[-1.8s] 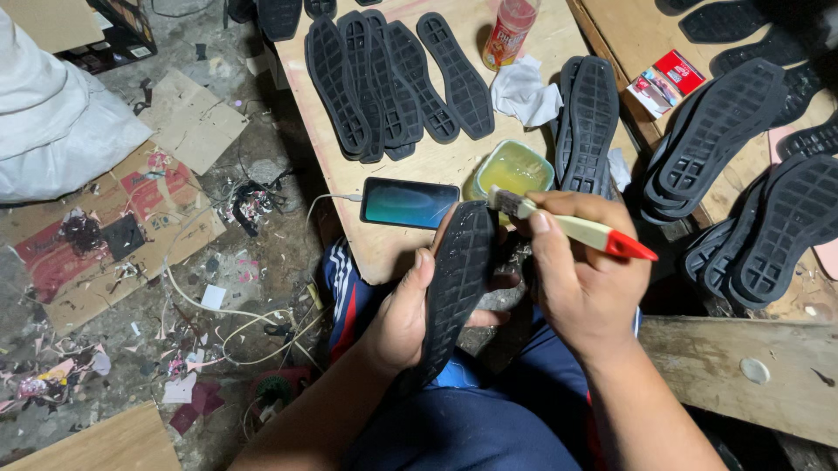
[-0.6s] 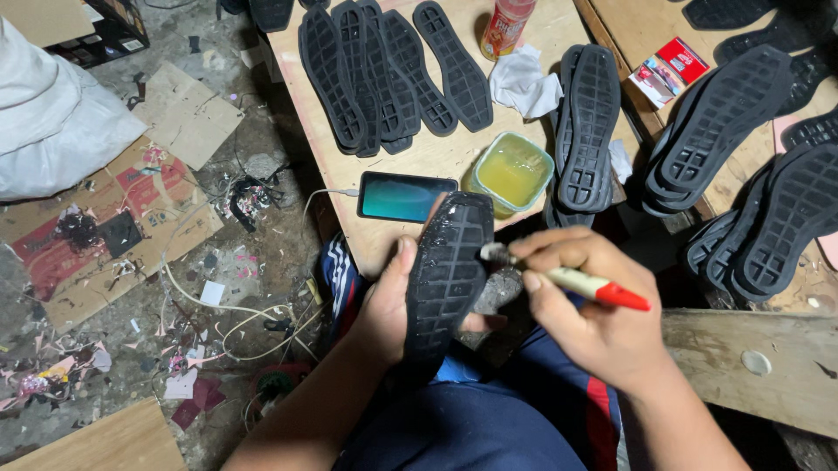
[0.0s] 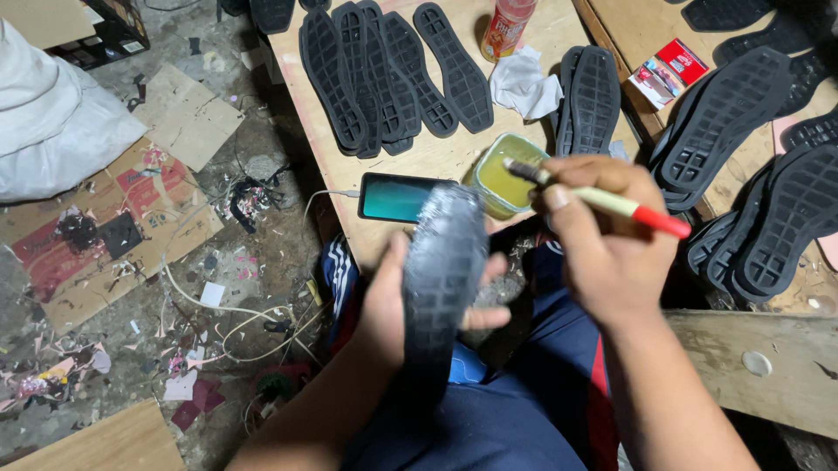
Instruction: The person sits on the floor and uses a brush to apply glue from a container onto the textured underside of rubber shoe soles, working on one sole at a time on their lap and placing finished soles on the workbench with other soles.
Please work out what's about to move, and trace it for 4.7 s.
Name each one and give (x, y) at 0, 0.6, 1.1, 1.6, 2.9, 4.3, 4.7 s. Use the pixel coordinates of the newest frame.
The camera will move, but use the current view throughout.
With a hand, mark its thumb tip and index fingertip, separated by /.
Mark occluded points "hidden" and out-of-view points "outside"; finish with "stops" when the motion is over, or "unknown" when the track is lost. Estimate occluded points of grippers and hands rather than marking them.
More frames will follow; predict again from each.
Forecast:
cream glue brush with red tip: (596, 198) (532, 170) (583, 203) (570, 241) (547, 309) (586, 249) (591, 182)
black rubber shoe sole: (439, 288) (412, 317) (425, 282) (443, 285) (453, 270) (447, 305) (430, 293)
left hand: (394, 230)/(468, 216) (342, 271)/(432, 257) (358, 287)/(452, 240) (410, 278)/(465, 255) (385, 273)/(495, 261) (382, 282)/(467, 252) (361, 254)/(452, 241)
right hand: (559, 195)/(572, 178) (518, 179)/(525, 166) (579, 191)/(571, 192) (539, 251)/(550, 233) (522, 317)/(526, 298) (545, 263)/(544, 251) (558, 190)/(565, 182)

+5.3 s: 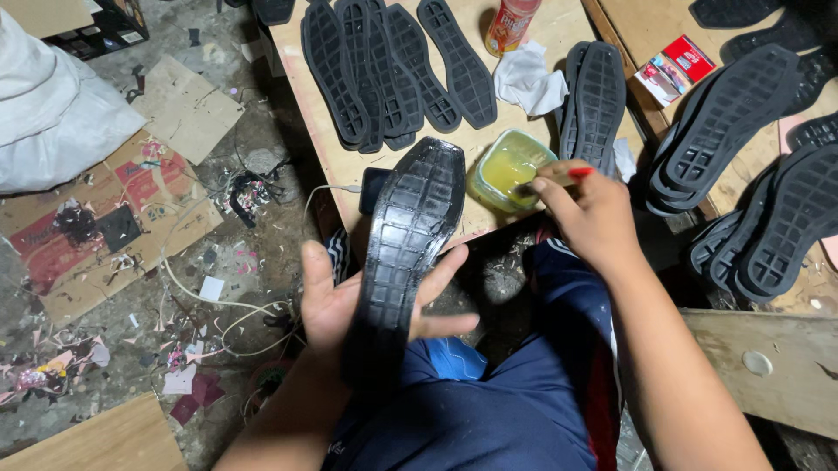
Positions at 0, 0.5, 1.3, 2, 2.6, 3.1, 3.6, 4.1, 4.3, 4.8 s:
cream glue brush with red tip: (555, 181) (566, 259) (547, 302) (530, 392) (532, 391) (527, 346) (540, 386) (580, 302) (560, 312) (510, 349)
black rubber shoe sole: (399, 259) (447, 239) (468, 230) (448, 196) (471, 215) (487, 215) (476, 206) (495, 255) (488, 259) (475, 275)
left hand: (299, 248)/(427, 219) (366, 217)/(474, 205) (378, 205)/(483, 187) (363, 180)/(472, 145) (380, 179)/(498, 158) (397, 177)/(514, 162) (389, 167)/(508, 152) (418, 227)/(527, 230) (405, 229)/(506, 246) (396, 233)/(504, 249)
right hand: (549, 184)/(551, 177) (544, 263)/(548, 250) (512, 310)/(518, 293) (498, 376)/(507, 359) (503, 377)/(499, 363) (497, 344)/(494, 328) (516, 385)/(512, 371) (540, 303)/(540, 293) (513, 303)/(514, 301) (499, 341)/(486, 323)

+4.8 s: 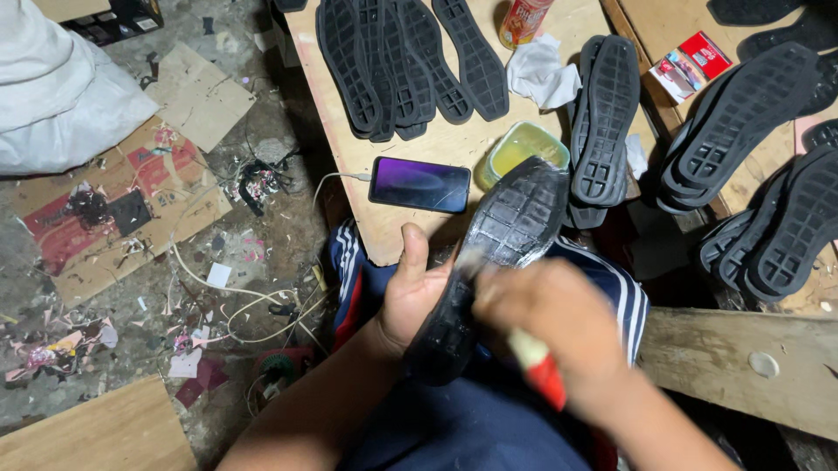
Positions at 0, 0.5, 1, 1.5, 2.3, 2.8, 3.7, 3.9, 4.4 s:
cream glue brush with red tip: (519, 338) (618, 163) (554, 150) (579, 203) (590, 255) (546, 311) (595, 303) (631, 268) (583, 278)
black rubber shoe sole: (484, 266) (436, 259) (410, 245) (445, 255) (489, 274) (491, 262) (512, 284) (510, 286) (494, 283)
left hand: (407, 221)/(514, 240) (308, 257)/(457, 224) (288, 241)/(431, 196) (345, 229)/(468, 207) (423, 238)/(486, 190) (424, 223)/(485, 181) (438, 223)/(536, 207) (430, 228)/(532, 213) (422, 238)/(520, 201)
right hand: (508, 329)/(496, 311) (595, 164)/(597, 150) (543, 153)/(550, 142) (585, 209)/(572, 196) (566, 261)/(568, 239) (510, 312)/(518, 296) (550, 297)/(565, 278) (585, 264)/(602, 246) (542, 258)/(557, 242)

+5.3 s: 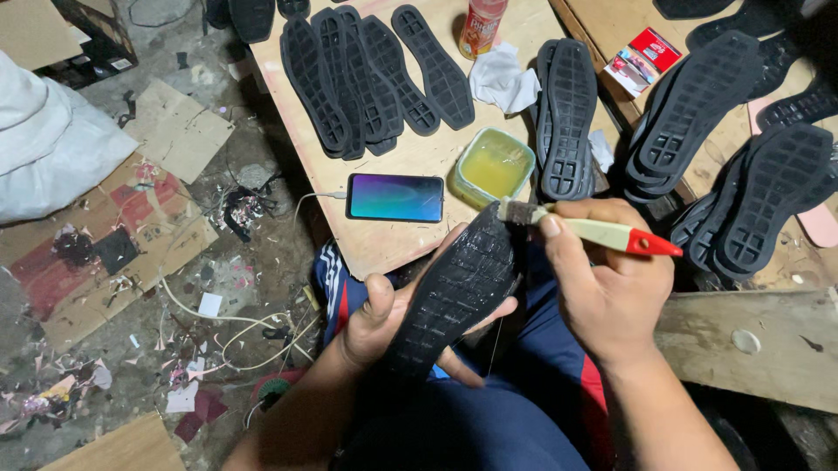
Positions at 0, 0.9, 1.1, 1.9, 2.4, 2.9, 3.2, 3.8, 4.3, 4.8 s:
cream glue brush with red tip: (588, 230) (612, 245) (614, 238) (605, 236) (547, 309) (530, 369) (510, 349) (538, 347) (532, 385) (588, 279)
black rubber shoe sole: (445, 301) (427, 299) (429, 293) (439, 293) (441, 265) (448, 254) (445, 228) (466, 203) (476, 196) (493, 249)
left hand: (365, 276)/(463, 235) (355, 277)/(469, 255) (352, 268)/(465, 251) (369, 259)/(480, 248) (360, 218)/(476, 219) (369, 194)/(479, 189) (363, 172)/(458, 151) (385, 167)/(493, 157) (405, 158)/(502, 151) (426, 208)/(527, 214)
right hand: (554, 224)/(564, 217) (579, 240)/(585, 234) (578, 233)/(585, 224) (569, 236)/(574, 228) (517, 306)/(524, 290) (501, 369)/(504, 352) (497, 365)/(483, 328) (500, 343)/(503, 320) (489, 374)/(490, 354) (552, 288)/(554, 272)

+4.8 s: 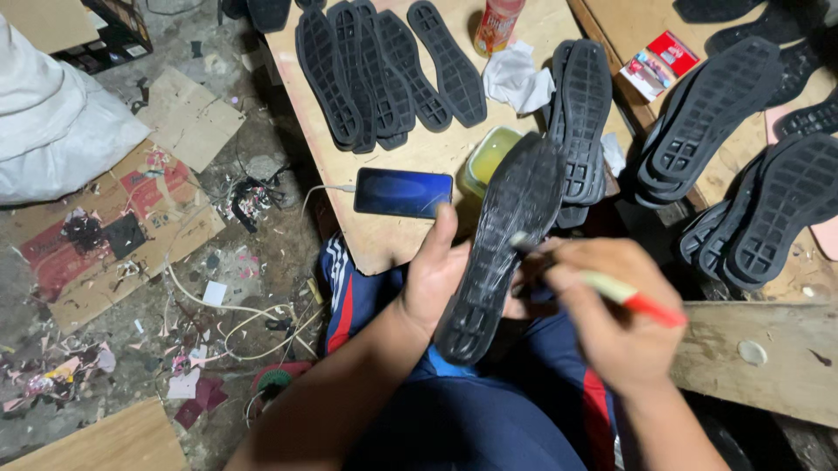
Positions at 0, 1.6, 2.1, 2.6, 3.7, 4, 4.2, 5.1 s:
cream glue brush with red tip: (597, 281) hidden hidden hidden (568, 289) (570, 290) (571, 289) (571, 219)
black rubber shoe sole: (501, 249) outside outside outside stops
black rubber shoe sole: (583, 118) (583, 118) (583, 118) (583, 118) (583, 118) (586, 111) (613, 105) (354, 350)
left hand: (436, 204)/(537, 214) outside outside outside (566, 194)/(572, 187) (580, 189)/(589, 188) (613, 178)/(629, 167) (312, 250)/(362, 242)

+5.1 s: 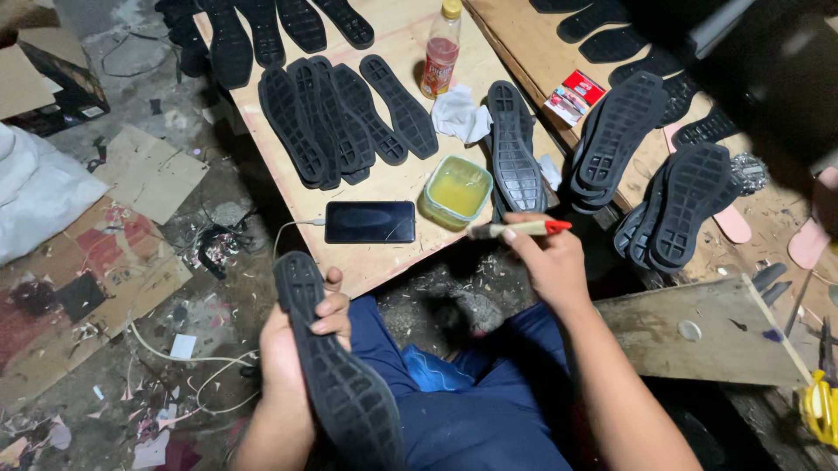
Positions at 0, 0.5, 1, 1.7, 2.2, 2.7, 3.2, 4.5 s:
cream glue brush with red tip: (520, 229) (477, 186) (513, 199) (527, 226) (530, 234) (551, 235) (531, 253) (497, 186)
black rubber shoe sole: (335, 366) (364, 329) (372, 312) (434, 282) (432, 295) (421, 298) (418, 299) (382, 295)
left hand: (288, 279)/(335, 266) (341, 307)/(379, 279) (357, 320)/(382, 247) (425, 319)/(428, 230) (417, 332)/(435, 241) (400, 329)/(423, 237) (385, 326)/(427, 244) (348, 295)/(403, 256)
right hand: (506, 233)/(506, 220) (458, 183)/(463, 171) (507, 196)/(504, 194) (517, 223)/(514, 218) (510, 231)/(514, 220) (528, 232)/(532, 225) (513, 256)/(515, 241) (489, 193)/(491, 183)

